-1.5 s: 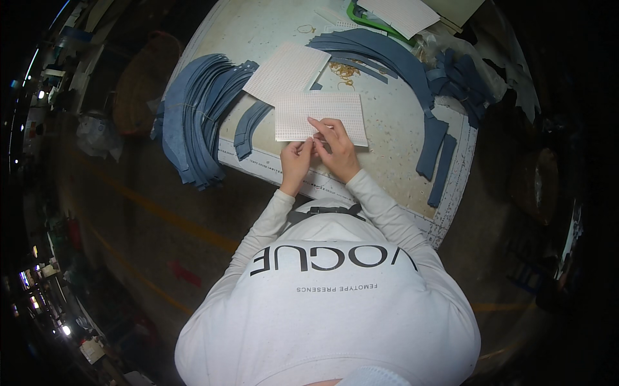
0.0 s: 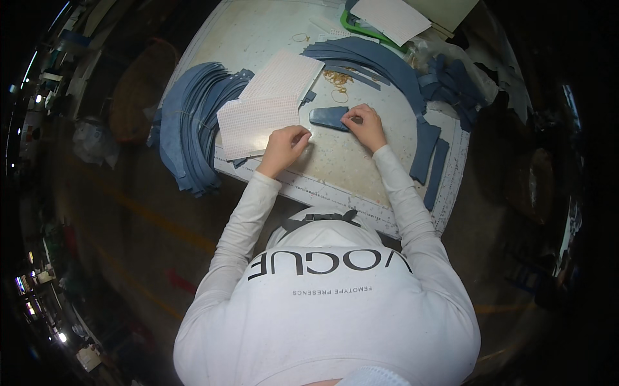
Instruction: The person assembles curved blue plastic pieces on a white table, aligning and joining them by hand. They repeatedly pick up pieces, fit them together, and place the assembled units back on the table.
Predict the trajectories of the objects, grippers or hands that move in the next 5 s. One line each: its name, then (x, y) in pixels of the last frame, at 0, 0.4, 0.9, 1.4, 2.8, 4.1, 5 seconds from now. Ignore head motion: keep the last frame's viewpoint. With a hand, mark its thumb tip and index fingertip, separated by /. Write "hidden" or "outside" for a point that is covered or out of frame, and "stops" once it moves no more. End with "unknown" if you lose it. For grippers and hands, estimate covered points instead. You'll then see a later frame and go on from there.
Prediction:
left hand: (308, 137)/(307, 135) (332, 128)/(335, 110) (330, 126)/(337, 115) (331, 128)/(332, 115) (330, 123)/(332, 114) (333, 126)/(332, 115) (332, 129)/(333, 117)
right hand: (345, 121)/(346, 119) (345, 116)/(347, 114) (348, 117)/(350, 114) (345, 121)/(346, 118) (345, 121)/(344, 111) (348, 115)/(347, 100) (347, 116)/(336, 86)

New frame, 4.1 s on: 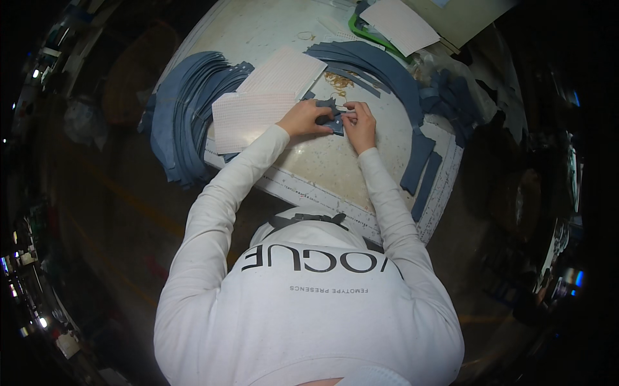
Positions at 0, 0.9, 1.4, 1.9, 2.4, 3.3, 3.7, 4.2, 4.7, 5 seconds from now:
white sticker sheet: (251, 121) (251, 121) (251, 121) (251, 121) (251, 121) (262, 124) stops
small blue tapered piece stack: hidden hidden hidden hidden (334, 114) (376, 120) (381, 125) stops
left hand: (328, 128)/(329, 117) (327, 131)/(329, 119) (325, 121)/(327, 115) (324, 126)/(326, 119) (318, 115)/(322, 90) (237, 148)/(242, 145) (255, 154)/(259, 153) (252, 152)/(255, 149) stops
right hand: (345, 119)/(345, 104) (343, 120)/(336, 89) (341, 122)/(351, 88) (353, 114)/(360, 91) (342, 115)/(360, 94) (366, 124)/(369, 100) (265, 151)/(262, 144) (260, 152)/(260, 147) (259, 150)/(253, 139) (259, 150)/(249, 134)

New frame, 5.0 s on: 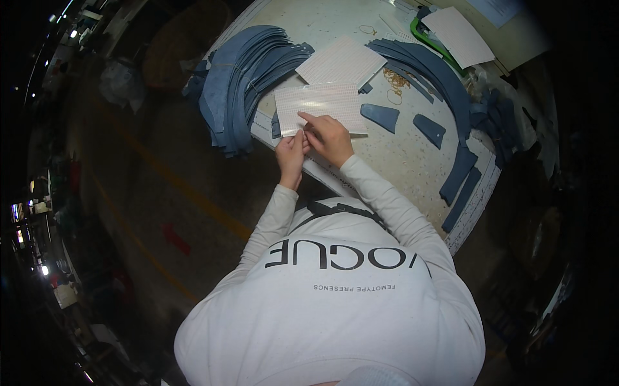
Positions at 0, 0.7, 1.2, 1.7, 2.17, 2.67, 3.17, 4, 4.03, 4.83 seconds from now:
white sticker sheet: (319, 110) (320, 110) (320, 110) (316, 112) (286, 38) (337, 64) stops
left hand: (297, 130)/(304, 131) (296, 130)/(305, 135) (291, 133)/(302, 137) (282, 132)/(291, 133) (253, 71)/(257, 65) (356, 95)/(360, 84) (374, 126)/(381, 113) stops
right hand: (310, 132)/(303, 113) (308, 132)/(300, 102) (301, 135)/(284, 108) (314, 126)/(318, 92) (404, 109)/(416, 93) (399, 124)/(403, 122) (389, 120)/(392, 119) (394, 123)/(396, 111) (393, 122)/(397, 109) (386, 121)/(395, 105)

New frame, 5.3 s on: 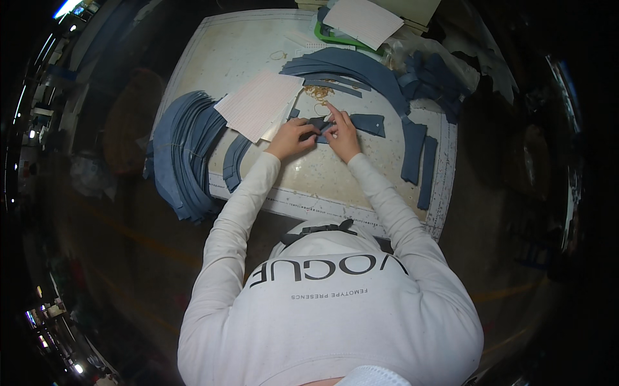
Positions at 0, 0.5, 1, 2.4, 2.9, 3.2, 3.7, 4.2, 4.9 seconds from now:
left hand: (316, 142)/(317, 130) (314, 136)/(315, 128) (312, 136)/(315, 129) (320, 145)/(318, 121) (257, 135)/(260, 138) (258, 129)/(258, 130) (258, 129)/(249, 127) (284, 135)/(279, 121) (318, 139)/(318, 125)
right hand: (328, 133)/(327, 104) (334, 128)/(334, 104) (334, 128)/(333, 95) (332, 122)/(326, 113) (268, 126)/(264, 121) (264, 129)/(262, 124) (263, 129)/(263, 125) (310, 106)/(310, 104) (334, 130)/(337, 128)

